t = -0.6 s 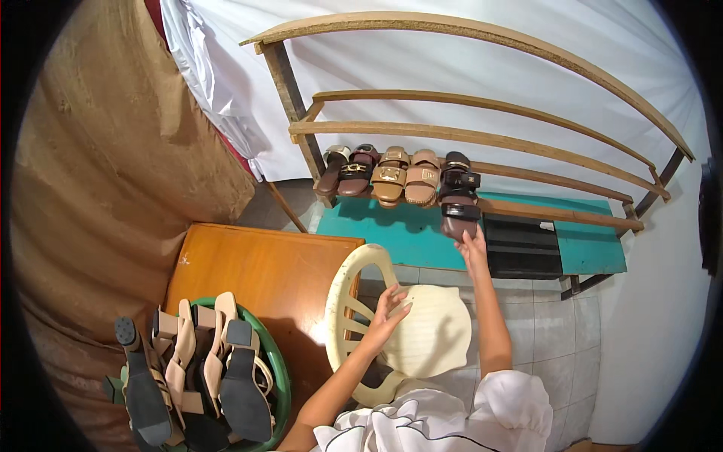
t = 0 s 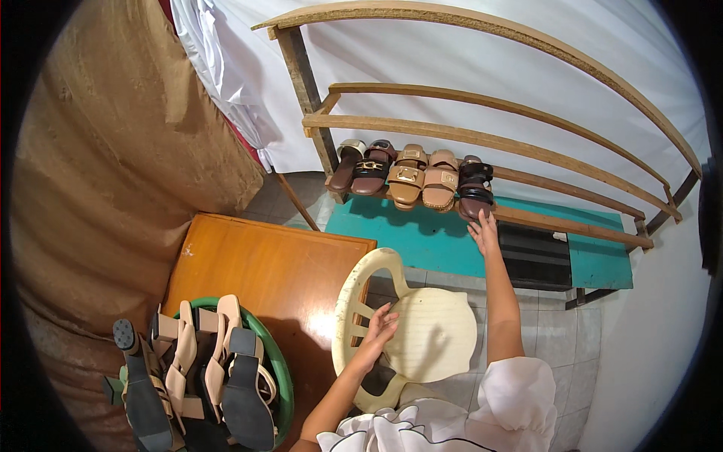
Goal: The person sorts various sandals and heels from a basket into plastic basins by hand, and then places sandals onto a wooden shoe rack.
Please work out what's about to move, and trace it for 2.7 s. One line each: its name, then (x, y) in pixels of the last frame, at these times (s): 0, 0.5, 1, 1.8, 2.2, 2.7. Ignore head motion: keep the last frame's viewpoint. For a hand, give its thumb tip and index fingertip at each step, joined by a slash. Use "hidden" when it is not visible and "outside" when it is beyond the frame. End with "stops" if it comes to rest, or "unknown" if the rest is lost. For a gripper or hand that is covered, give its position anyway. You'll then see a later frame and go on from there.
left hand: (395, 324)/(390, 306) (358, 343)/(344, 314) outside/(211, 450) unknown
right hand: (482, 209)/(485, 207) (390, 255)/(420, 236) (242, 418)/(227, 396) outside outside outside

